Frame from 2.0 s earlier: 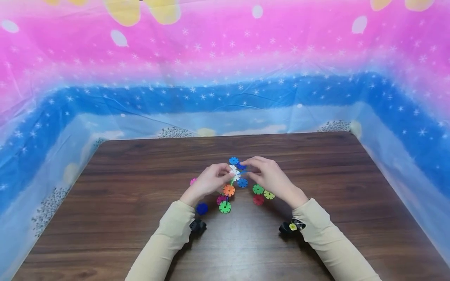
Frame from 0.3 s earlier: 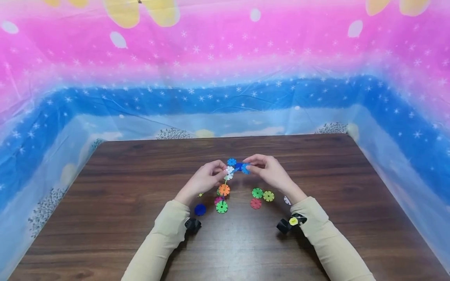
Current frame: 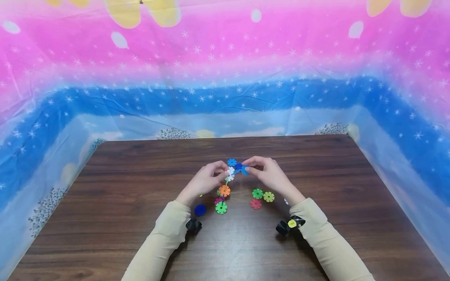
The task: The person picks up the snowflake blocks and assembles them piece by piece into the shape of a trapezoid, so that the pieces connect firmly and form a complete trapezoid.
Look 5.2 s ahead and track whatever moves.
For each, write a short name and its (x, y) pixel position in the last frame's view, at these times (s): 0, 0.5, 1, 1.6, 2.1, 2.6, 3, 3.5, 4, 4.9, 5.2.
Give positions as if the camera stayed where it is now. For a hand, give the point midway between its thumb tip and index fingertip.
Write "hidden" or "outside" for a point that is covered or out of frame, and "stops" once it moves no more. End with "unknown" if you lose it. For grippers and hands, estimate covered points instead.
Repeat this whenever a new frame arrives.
multicolored snowflake block chain: (224, 190) (222, 190) (221, 192) (221, 201) (222, 201) (220, 201) (220, 202) (217, 202) (213, 201) stops
light blue snowflake block: (244, 170) (240, 172) (238, 174) (240, 178) (235, 174) (233, 174) (234, 174) (236, 177) (234, 179) stops
green snowflake block: (257, 194) (257, 194) (257, 194) (257, 194) (257, 194) (254, 185) (245, 169) (243, 174) (241, 176) hidden hidden
right hand: (239, 165) (238, 167) (236, 168) (234, 172) (248, 186) (251, 183) (241, 169) (240, 174) (238, 176) (235, 176) (234, 177)

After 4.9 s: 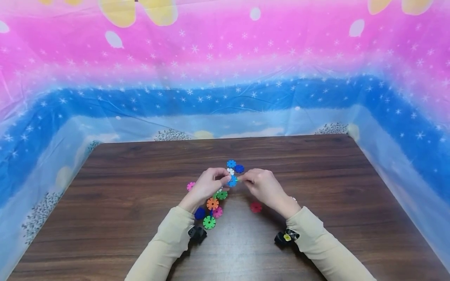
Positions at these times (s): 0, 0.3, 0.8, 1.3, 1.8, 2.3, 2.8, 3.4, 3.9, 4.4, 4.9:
multicolored snowflake block chain: (212, 204) (213, 204) (221, 210) (220, 209) (221, 208) (220, 209) (217, 208) (217, 210) (218, 210) (218, 210) (225, 208)
light blue snowflake block: (233, 181) (232, 181) (232, 180) (231, 180) (232, 178) (235, 181) (232, 181) (232, 183) (233, 183) (229, 180) (222, 178)
green snowflake block: hidden hidden (238, 175) (236, 175) (237, 173) (241, 176) (238, 177) (238, 179) (238, 179) (233, 174) (223, 170)
yellow snowflake block: (269, 199) (269, 199) (269, 199) (269, 195) (256, 172) (250, 172) (245, 171) (245, 174) (244, 174) (239, 168) (224, 162)
left hand: (227, 178) (227, 178) (224, 180) (224, 177) (224, 175) (230, 177) (229, 177) (228, 178) (228, 178) (224, 174) (218, 169)
right hand: (235, 178) (234, 179) (244, 177) (258, 191) (252, 172) (244, 168) (240, 167) (239, 168) (238, 167) (245, 168) (249, 193)

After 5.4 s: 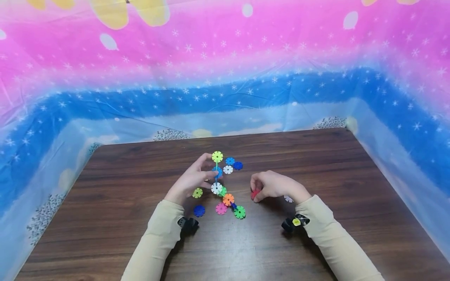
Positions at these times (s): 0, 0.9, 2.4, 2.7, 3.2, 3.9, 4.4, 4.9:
multicolored snowflake block chain: (229, 200) (259, 190) (260, 182) (252, 182) (258, 182) (254, 184) (253, 184) (256, 188)
light blue snowflake block: (218, 173) (234, 181) (239, 177) (242, 177) (234, 175) (228, 177) (227, 178) (230, 180)
green snowflake block: (217, 165) (229, 175) (235, 172) (236, 174) (230, 170) (223, 173) (223, 173) (226, 176)
yellow snowflake block: (217, 157) (224, 169) (232, 166) (233, 167) (225, 163) (218, 166) (218, 167) (221, 169)
red snowflake block: (255, 194) (238, 166) (240, 167) (241, 168) (234, 162) (225, 162) (224, 163) (228, 165)
white snowflake block: (288, 198) (288, 198) (288, 198) (288, 198) (288, 198) (288, 198) (284, 186) (238, 161)
left hand: (214, 164) (223, 173) (229, 167) (230, 169) (224, 166) (215, 164) stops
right hand: (248, 193) (236, 166) (236, 160) (235, 162) (252, 162) (277, 192) (276, 184) (234, 158)

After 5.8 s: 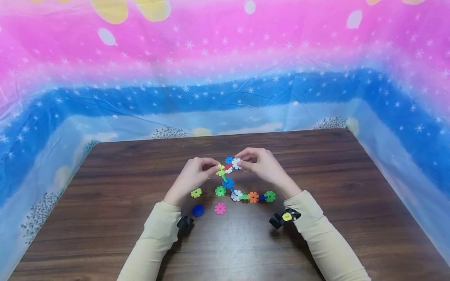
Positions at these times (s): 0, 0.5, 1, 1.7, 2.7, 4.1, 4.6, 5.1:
multicolored snowflake block chain: (253, 197) (250, 202) (247, 205) (243, 213) (237, 211) (230, 211) (226, 208) (228, 206)
light blue snowflake block: (228, 183) (227, 185) (225, 186) (222, 189) (214, 191) (207, 192) (204, 188) (205, 187)
green snowflake block: (224, 177) (223, 179) (222, 179) (220, 181) (212, 184) (203, 185) hidden hidden
yellow snowflake block: (220, 170) (220, 170) (220, 171) (219, 174) (210, 176) (202, 179) stops
red snowflake block: (228, 167) (228, 168) (227, 168) (226, 171) (216, 172) (210, 173) (211, 169) hidden
white snowflake block: (237, 164) (237, 166) (236, 167) (234, 171) (225, 171) (217, 172) stops
dark blue snowflake block: hidden hidden hidden hidden (241, 171) (226, 169) stops
right hand: (232, 160) (231, 163) (231, 163) (229, 166) (234, 169) (223, 168) stops

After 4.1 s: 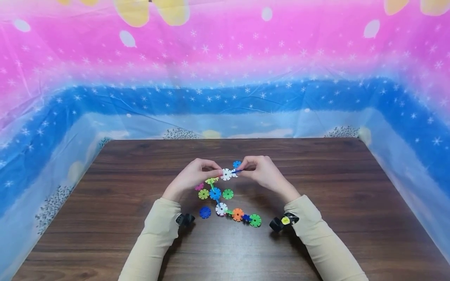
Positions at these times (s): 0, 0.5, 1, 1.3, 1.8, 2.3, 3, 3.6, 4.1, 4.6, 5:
multicolored snowflake block chain: (238, 215) (233, 211) (236, 209) (237, 209) (238, 208) (241, 208) stops
white snowflake block: (234, 175) (234, 175) (234, 175) (234, 175) (234, 175) (234, 175) (234, 175) (244, 182) (238, 166) stops
right hand: (233, 171) (231, 171) (231, 171) (230, 170) (229, 170) (229, 171) (235, 172) (238, 180) (233, 164) stops

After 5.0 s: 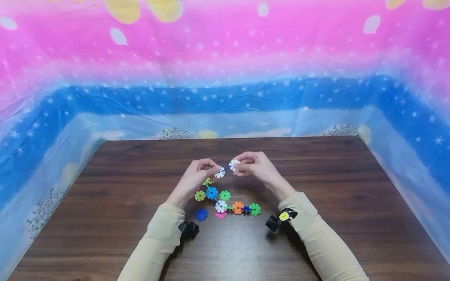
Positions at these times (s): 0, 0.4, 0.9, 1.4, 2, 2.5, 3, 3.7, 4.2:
multicolored snowflake block chain: (238, 208) (237, 207) (233, 214) (227, 208) (225, 209) (220, 210) (217, 214) (217, 223) (212, 210)
light blue snowflake block: (212, 193) (212, 193) (209, 195) (204, 191) (199, 195) (195, 195) (193, 195) (195, 200) (187, 194)
green snowflake block: (209, 187) (209, 187) (206, 188) (200, 185) (194, 190) (192, 188) (190, 188) (192, 193) (183, 188)
yellow snowflake block: (207, 182) (209, 182) (204, 182) (198, 179) (191, 184) (189, 184) hidden hidden (181, 182)
white snowflake block: (219, 172) (220, 173) (219, 175) (212, 171) (206, 176) (204, 176) (203, 177) (206, 181) (195, 173)
dark blue snowflake block: (227, 169) (227, 170) (226, 172) (219, 168) (213, 170) (211, 171) (211, 174) (215, 177) (203, 168)
white snowflake block: (234, 165) (234, 168) (234, 170) (227, 165) (220, 167) (219, 168) (219, 171) (222, 176) (210, 166)
light blue snowflake block: (234, 165) (234, 165) (234, 165) (239, 173) (236, 173) (228, 166) (227, 168) (229, 174) (219, 163)
left hand: (216, 168) (217, 169) (216, 169) (211, 166) (208, 168) (209, 167) (210, 169) (215, 173) (201, 165)
right hand: (229, 163) (229, 165) (239, 161) (234, 172) (231, 170) (224, 166) (224, 169) (226, 173) (221, 187)

